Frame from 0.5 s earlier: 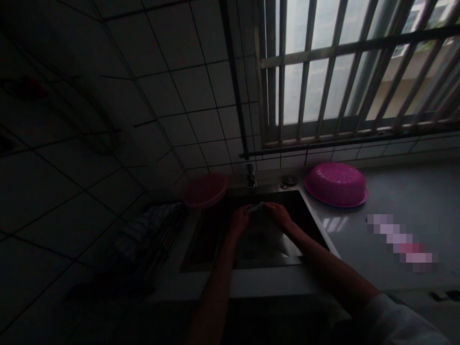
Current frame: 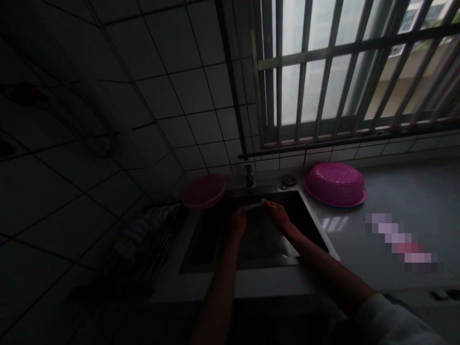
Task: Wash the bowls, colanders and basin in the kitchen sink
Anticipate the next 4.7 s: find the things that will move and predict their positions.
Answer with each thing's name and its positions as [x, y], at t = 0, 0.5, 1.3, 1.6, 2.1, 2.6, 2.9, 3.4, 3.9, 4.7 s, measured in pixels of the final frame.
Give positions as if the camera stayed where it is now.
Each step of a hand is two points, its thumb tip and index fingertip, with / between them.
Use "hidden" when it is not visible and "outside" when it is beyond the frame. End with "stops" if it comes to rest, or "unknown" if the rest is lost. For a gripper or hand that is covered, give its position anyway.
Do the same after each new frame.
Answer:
left hand: [248, 211]/[251, 207] [248, 213]/[252, 209] [241, 210]/[242, 205] [247, 210]/[250, 207] [243, 209]/[246, 208] [238, 208]/[240, 206] [249, 212]/[252, 210] stops
right hand: [265, 210]/[259, 209] [264, 212]/[258, 212] [277, 205]/[272, 203] [266, 210]/[260, 208] [269, 209]/[263, 207] [273, 207]/[268, 204] [264, 211]/[258, 212] [264, 212]/[258, 211] [267, 210]/[261, 209] unknown

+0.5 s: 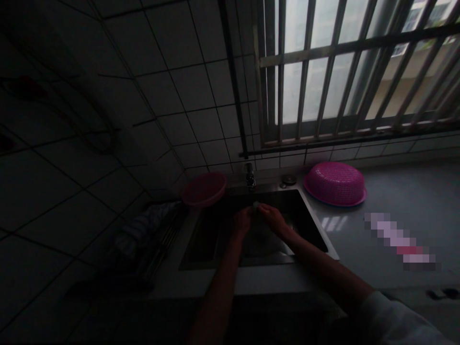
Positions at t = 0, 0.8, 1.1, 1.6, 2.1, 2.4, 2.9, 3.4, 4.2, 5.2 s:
left hand: [248, 211]/[252, 208] [241, 209]/[242, 203] [247, 208]/[249, 205] [243, 208]/[246, 206] [238, 206]/[240, 204] [249, 210]/[252, 208] [248, 211]/[251, 207] [246, 209]/[248, 207] [248, 210]/[251, 207] [249, 211]/[252, 211]
right hand: [264, 211]/[257, 210] [277, 203]/[272, 202] [266, 208]/[260, 207] [269, 207]/[263, 206] [273, 206]/[268, 203] [263, 210]/[258, 211] [264, 210]/[258, 210] [267, 209]/[261, 208] unknown

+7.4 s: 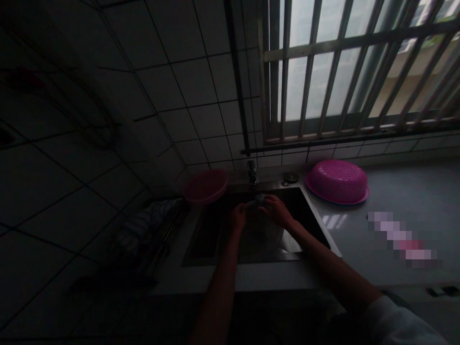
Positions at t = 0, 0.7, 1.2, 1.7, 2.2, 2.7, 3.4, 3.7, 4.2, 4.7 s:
right hand: [261, 208]/[260, 205] [269, 204]/[272, 204] [271, 202]/[270, 196] [266, 208]/[259, 203] [272, 205]/[266, 199] [270, 207]/[261, 202] [273, 205]/[265, 196] [269, 208]/[260, 201] [274, 204]/[266, 196] [274, 204]/[266, 196]

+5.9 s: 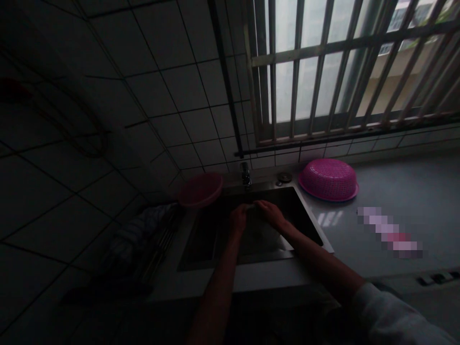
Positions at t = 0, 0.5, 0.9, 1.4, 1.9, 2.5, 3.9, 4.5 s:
right hand: [263, 207]/[255, 203] [268, 204]/[261, 199] [265, 207]/[257, 202] [266, 205]/[259, 200] [271, 203]/[264, 199] [265, 207]/[257, 202] [261, 208]/[253, 205] [265, 205]/[258, 201]

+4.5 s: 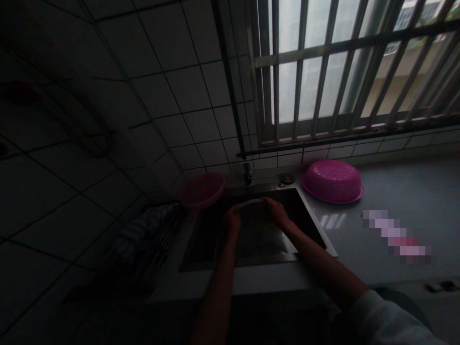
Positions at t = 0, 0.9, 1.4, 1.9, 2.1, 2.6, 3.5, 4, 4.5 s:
right hand: [267, 206]/[260, 201] [265, 208]/[256, 202] [263, 209]/[254, 204] [266, 209]/[257, 203] [271, 205]/[264, 198] stops

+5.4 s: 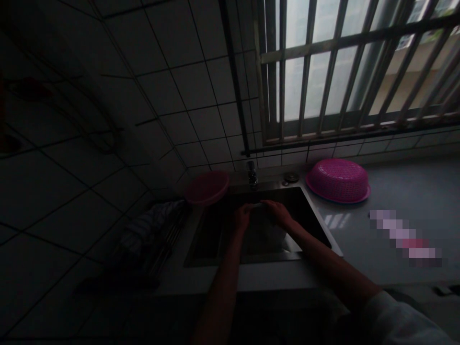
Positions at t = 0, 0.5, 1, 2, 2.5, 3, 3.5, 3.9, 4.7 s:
translucent round plastic basin: [262, 227] [261, 226] [261, 227] [259, 223] [261, 224] [260, 223] [261, 224] [262, 227] [255, 209]
left hand: [249, 208]/[252, 205] [245, 207]/[249, 204] [247, 209]/[251, 203] [240, 206]/[242, 202] [245, 206]/[247, 203] [243, 206]/[245, 203] [244, 206]/[247, 202] [247, 208]/[250, 203] [234, 206]/[231, 204]
right hand: [269, 208]/[261, 202] [272, 206]/[264, 200] [269, 206]/[261, 201] [276, 203]/[270, 197] [272, 206]/[265, 200] [274, 203]/[268, 199] [273, 204]/[266, 199] [271, 206]/[264, 201] [277, 202]/[276, 198]

